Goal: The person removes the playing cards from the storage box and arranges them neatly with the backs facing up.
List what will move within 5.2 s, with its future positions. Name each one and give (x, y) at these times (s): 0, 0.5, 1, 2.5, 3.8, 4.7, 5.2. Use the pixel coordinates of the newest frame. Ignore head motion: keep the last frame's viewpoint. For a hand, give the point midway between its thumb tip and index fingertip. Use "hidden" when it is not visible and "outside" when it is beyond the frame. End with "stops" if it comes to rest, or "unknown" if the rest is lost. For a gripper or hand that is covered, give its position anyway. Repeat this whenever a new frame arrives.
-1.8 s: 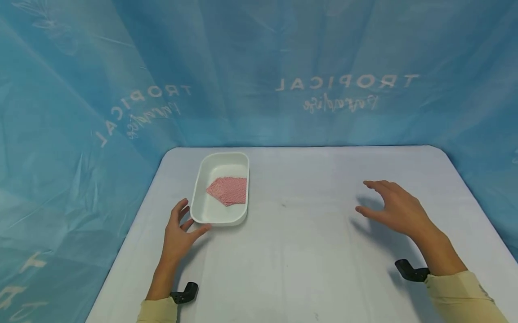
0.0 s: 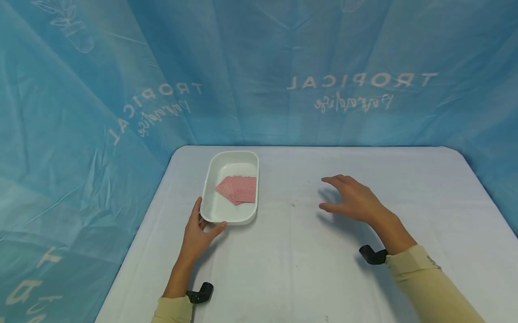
right hand: (323, 195) (317, 194) (303, 190) (269, 183) (247, 183) (245, 192) (246, 193)

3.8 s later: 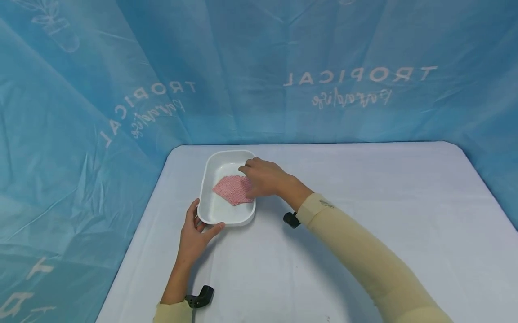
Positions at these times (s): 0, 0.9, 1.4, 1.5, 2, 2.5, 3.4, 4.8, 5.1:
red-backed playing card: (242, 189) (242, 190) (242, 190) (242, 190) (241, 189) (241, 189) (240, 186) (241, 176) (246, 172)
right hand: (244, 184) (242, 192) (243, 193) (243, 193) (241, 193) (241, 193) (238, 187) (237, 178) (244, 176)

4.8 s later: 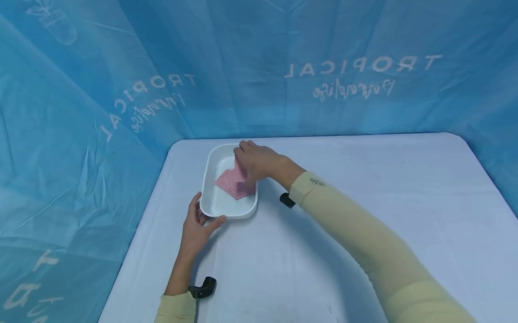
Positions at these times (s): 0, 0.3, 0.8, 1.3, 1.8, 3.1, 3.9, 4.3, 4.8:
red-backed playing card: (243, 170) (248, 166) (262, 166) (276, 170) (282, 179) (284, 179) (293, 178) stops
right hand: (239, 172) (246, 169) (261, 168) (273, 171) (280, 179) (279, 181) (262, 171) (250, 173) (243, 180)

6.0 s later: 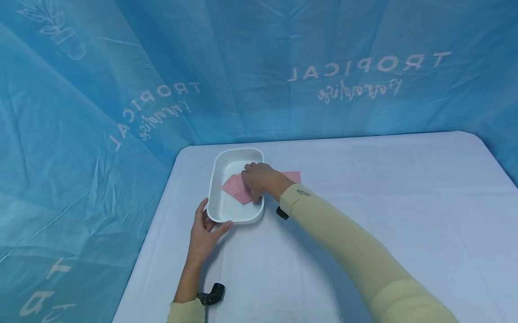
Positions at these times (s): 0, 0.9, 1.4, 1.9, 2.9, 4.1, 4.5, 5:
red-backed playing card: (250, 188) (249, 187) (248, 186) (247, 183) (251, 171) (282, 173) (290, 175) (298, 178)
right hand: (251, 190) (252, 191) (250, 190) (246, 184) (249, 171) (280, 175) (290, 175) (299, 177)

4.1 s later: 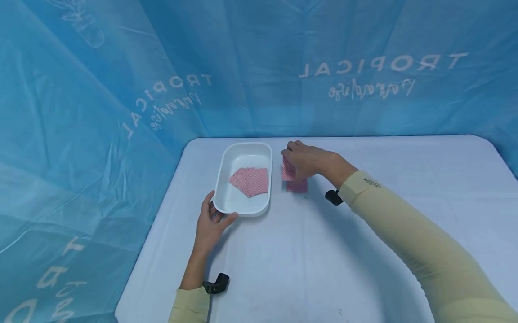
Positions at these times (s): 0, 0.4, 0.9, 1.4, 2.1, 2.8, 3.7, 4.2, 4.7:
red-backed playing card: (290, 169) (298, 170) (305, 174) (313, 178) (317, 181) stops
right hand: (287, 171) (297, 171) (306, 174) (313, 178) (318, 183) (313, 178) (293, 169) (280, 164) (270, 161)

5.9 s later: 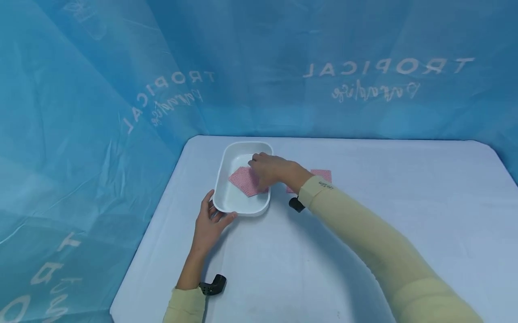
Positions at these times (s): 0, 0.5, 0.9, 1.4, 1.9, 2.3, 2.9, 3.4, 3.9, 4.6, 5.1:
red-backed playing card: (256, 182) (257, 183) (257, 182) (256, 182) (255, 178) (252, 177) (254, 173) (260, 166) (271, 166) (286, 167) (296, 167)
right hand: (255, 181) (258, 184) (258, 184) (258, 187) (256, 183) (250, 181) (253, 174) (258, 168) (269, 167) (285, 169) (294, 168)

